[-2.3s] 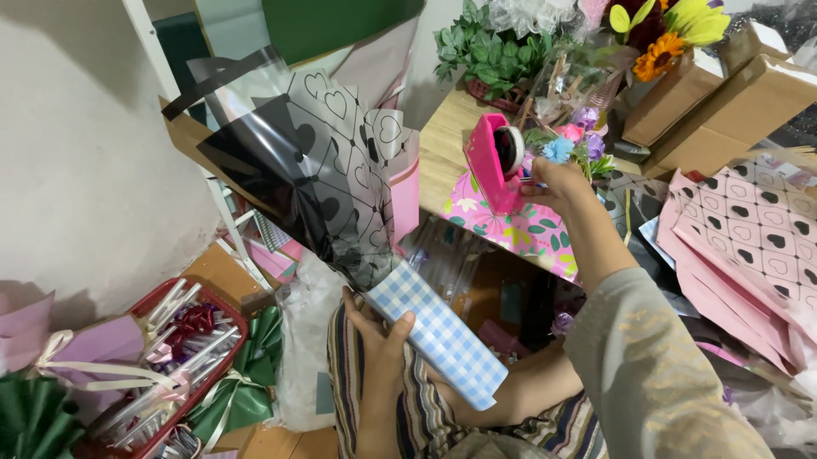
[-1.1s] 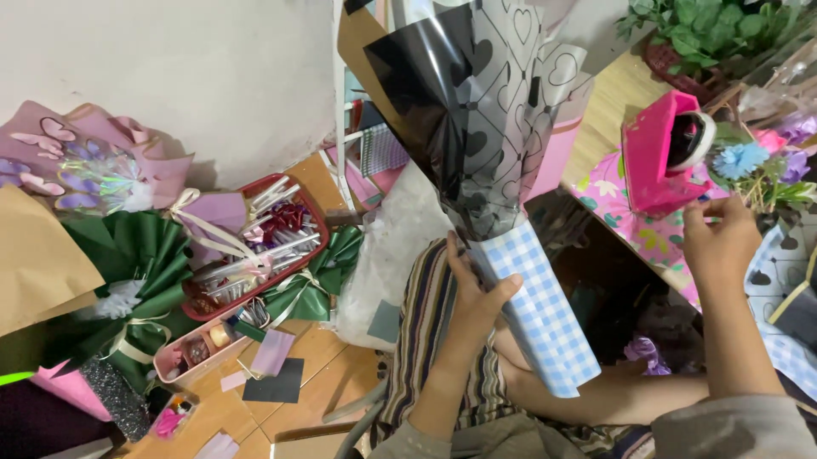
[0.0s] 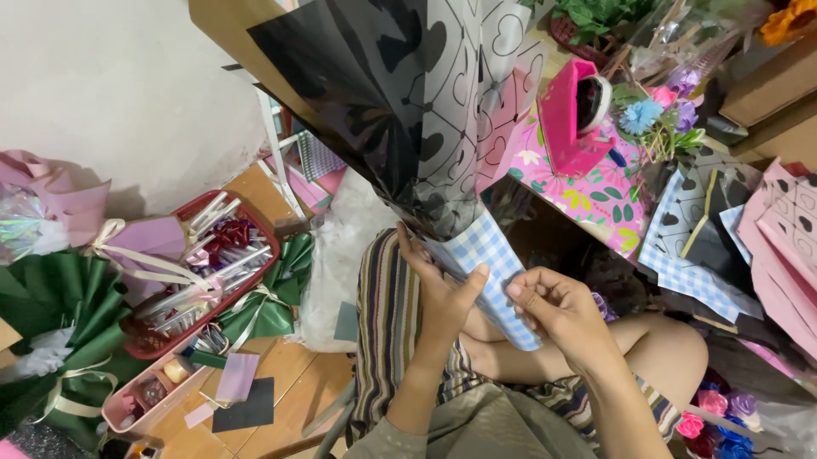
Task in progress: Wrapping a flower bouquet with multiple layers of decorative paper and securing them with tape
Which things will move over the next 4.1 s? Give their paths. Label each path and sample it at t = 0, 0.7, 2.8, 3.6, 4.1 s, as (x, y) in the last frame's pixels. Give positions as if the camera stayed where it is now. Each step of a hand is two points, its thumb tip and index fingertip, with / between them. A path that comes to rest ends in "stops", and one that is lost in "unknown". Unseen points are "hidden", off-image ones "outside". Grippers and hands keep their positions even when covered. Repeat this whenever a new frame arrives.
paper-wrapped flower bouquet: (428, 159) (441, 166) (597, 144) stops
black sheet with gold border: (721, 223) (721, 223) (721, 223) (728, 214) (809, 227)
right hand: (510, 287)/(510, 299) (495, 291)/(516, 304) (527, 323)/(519, 297) (679, 251)/(698, 234) outside

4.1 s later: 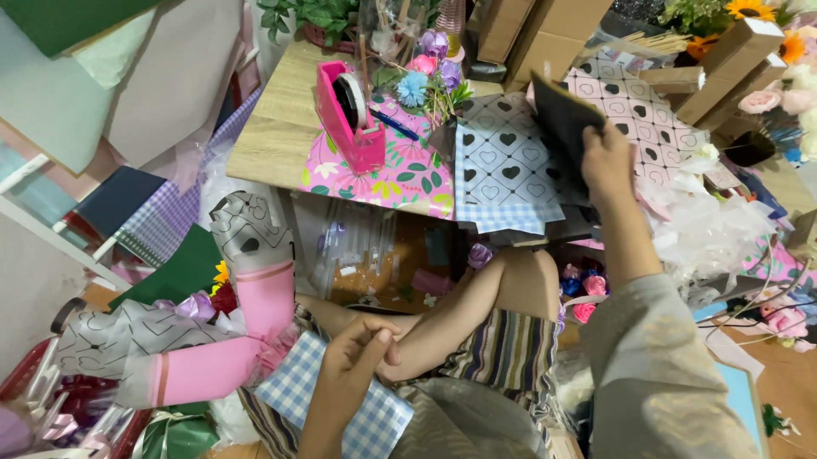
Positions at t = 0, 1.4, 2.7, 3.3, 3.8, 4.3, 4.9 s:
stack of pink wrapping paper: (645, 179) (600, 171) (541, 100) (572, 129) (602, 108) (629, 111) (601, 41)
black sheet with gold border: (564, 134) (510, 156) stops
bunch of teal, gingham and heart-print sheets: (504, 172) (504, 172) (504, 172) (504, 172) (504, 172) (504, 172) (473, 178)
left hand: (388, 331)/(403, 336) (510, 263)/(519, 174) (480, 183)/(476, 169) (537, 223)/(536, 204) (557, 200)/(563, 182) (547, 200)/(550, 187) (474, 163)/(453, 157)
right hand: (588, 128)/(580, 128) (616, 179)/(617, 171) (549, 211)/(523, 166) (591, 212)/(588, 177) (634, 176)/(632, 202) (674, 168)/(665, 188) (499, 222)/(496, 181)

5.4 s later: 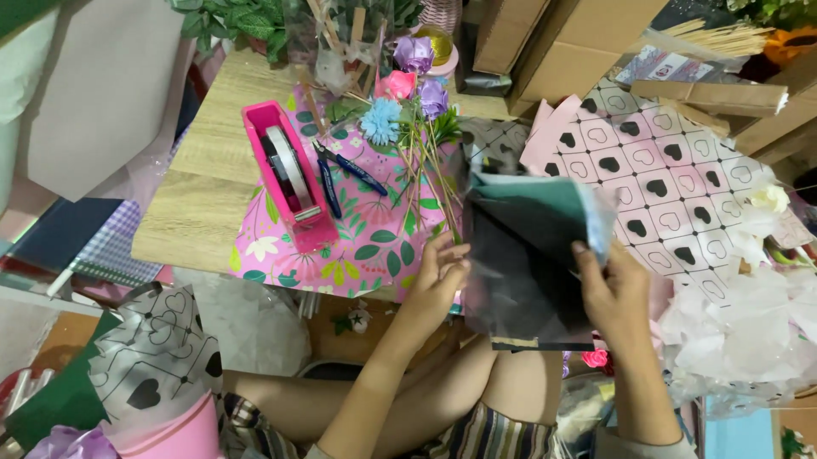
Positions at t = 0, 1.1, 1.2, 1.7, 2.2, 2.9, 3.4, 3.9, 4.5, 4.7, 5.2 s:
bunch of teal, gingham and heart-print sheets: (543, 210) (564, 205) (559, 204) (531, 219) (534, 216) (581, 211) (550, 232) (530, 245) (524, 238) (536, 232) (605, 207)
translucent black wrapping sheet: (517, 280) (513, 277) (508, 276) (522, 280) (514, 273) (516, 265) (508, 286) (504, 290) (507, 276) (516, 276) (508, 261)
left hand: (466, 264)/(452, 235) (459, 277)/(447, 271) (457, 279)/(446, 269) (488, 268)/(477, 247) (467, 232)/(457, 209) (453, 220)/(451, 198) (510, 237)/(500, 221) (510, 253)/(498, 236) (538, 285)/(526, 242) (520, 279)/(509, 257) (461, 265)/(468, 244)
right hand: (581, 255)/(576, 254) (611, 232)/(613, 258) (609, 234)/(611, 259) (577, 257)/(599, 270) (577, 254)/(596, 268) (631, 254)/(642, 264) (611, 255)/(598, 267) (594, 261)/(593, 269) (538, 302)/(544, 260) (559, 274)/(560, 266) (658, 232)/(650, 219)

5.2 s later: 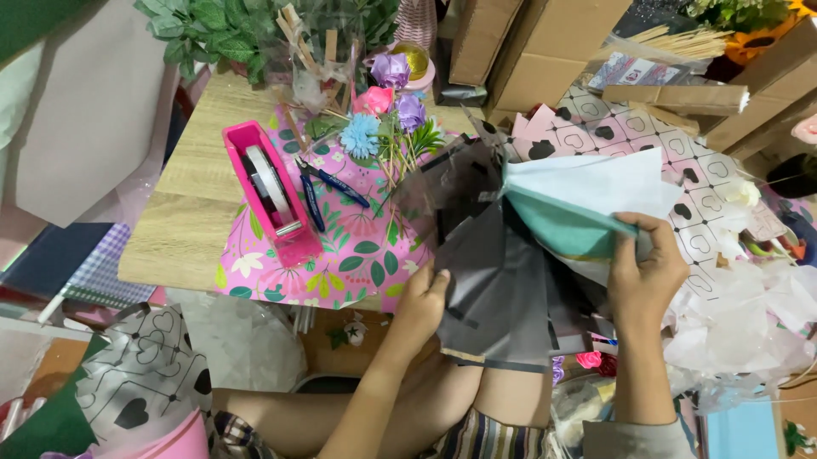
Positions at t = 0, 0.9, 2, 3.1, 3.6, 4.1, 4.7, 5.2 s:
bunch of teal, gingham and heart-print sheets: (581, 210) (617, 180) (592, 192) (573, 193) (520, 219) (570, 198) (536, 203) (536, 201)
translucent black wrapping sheet: (485, 268) (477, 242) (484, 261) (480, 250) (475, 260) (467, 255) (456, 246) (427, 231)
left hand: (444, 273)/(451, 252) (442, 264)/(433, 246) (479, 313)/(472, 282) (497, 300)/(491, 280) (487, 269)/(481, 277) (460, 266)/(469, 271) (440, 261)/(451, 267) (404, 206)/(411, 222)
right hand: (630, 233)/(622, 220) (674, 219)/(679, 223) (643, 225)/(645, 223) (627, 222)/(626, 221) (525, 275)/(545, 252) (574, 262)/(579, 271) (537, 265)/(548, 290) (536, 257)/(546, 281)

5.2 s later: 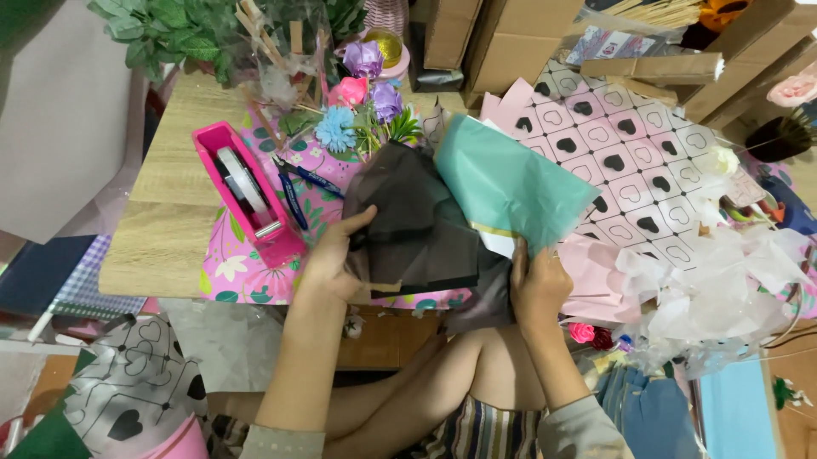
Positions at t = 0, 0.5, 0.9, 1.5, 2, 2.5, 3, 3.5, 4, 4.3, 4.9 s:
bunch of teal, gingham and heart-print sheets: (517, 185) (518, 187) (529, 178) (555, 181) (396, 208) stops
translucent black wrapping sheet: (408, 223) (387, 141) (357, 148) (427, 184) (345, 170) (458, 169) (478, 236) (471, 241) (476, 239) (477, 227) (576, 210)
translucent black wrapping sheet: hidden hidden (405, 222) (470, 230) (395, 255) (499, 309) (502, 319) (491, 327) (482, 326) (480, 323) (527, 281)
left hand: (382, 200)/(392, 215) (349, 104)/(364, 119) (295, 182)/(324, 186) (400, 210)/(416, 214) (320, 188)/(329, 174) (422, 214)/(422, 189) (442, 251)/(409, 196) (445, 272)/(424, 229) (447, 266)/(419, 225) (457, 275)/(409, 227) (462, 283)/(445, 244)
right hand: (521, 241)/(532, 265) (515, 238)/(524, 256) (532, 229)/(537, 236) (565, 240)/(563, 240) (478, 295)/(476, 290) (551, 274)/(538, 230) (537, 270)/(559, 231) (499, 273)/(515, 239) (509, 261)/(505, 234) (529, 242)/(535, 220) (644, 213)/(650, 193)

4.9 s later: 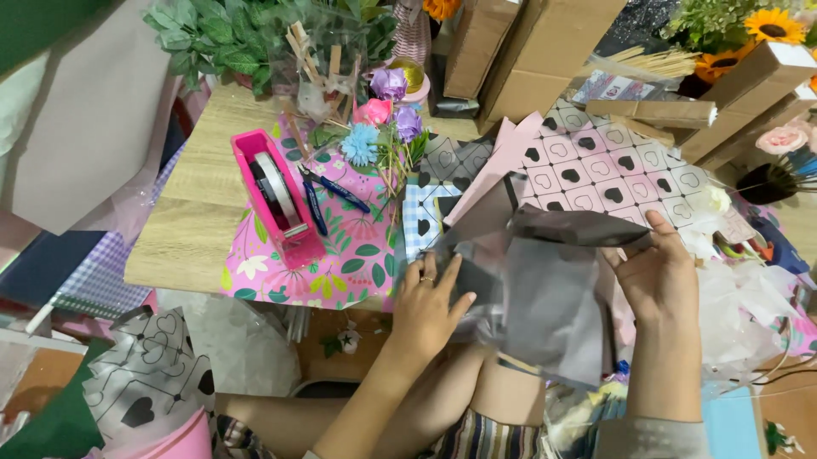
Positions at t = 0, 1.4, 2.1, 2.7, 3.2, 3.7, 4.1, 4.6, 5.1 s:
translucent black wrapping sheet: (581, 229) (628, 147) (528, 297) (441, 339) (377, 358) (375, 381) (389, 404) (416, 434) (410, 433)
translucent black wrapping sheet: (466, 255) (441, 225) (430, 246) (412, 250) stops
left hand: (470, 292)/(456, 255) (510, 268)/(495, 227) (454, 247)/(464, 246) (416, 328)/(430, 293) (365, 327)/(380, 295) (376, 338)/(371, 367) (401, 364)/(369, 395) (409, 389)/(381, 414) (394, 380)/(361, 407)
right hand: (644, 234)/(650, 217) (653, 174)/(657, 169) (583, 330)/(569, 300) (504, 367)/(485, 344) (504, 327)/(487, 269) (479, 302)/(459, 264) (390, 354)/(386, 355) (432, 379)/(426, 382) (489, 369)/(490, 379)

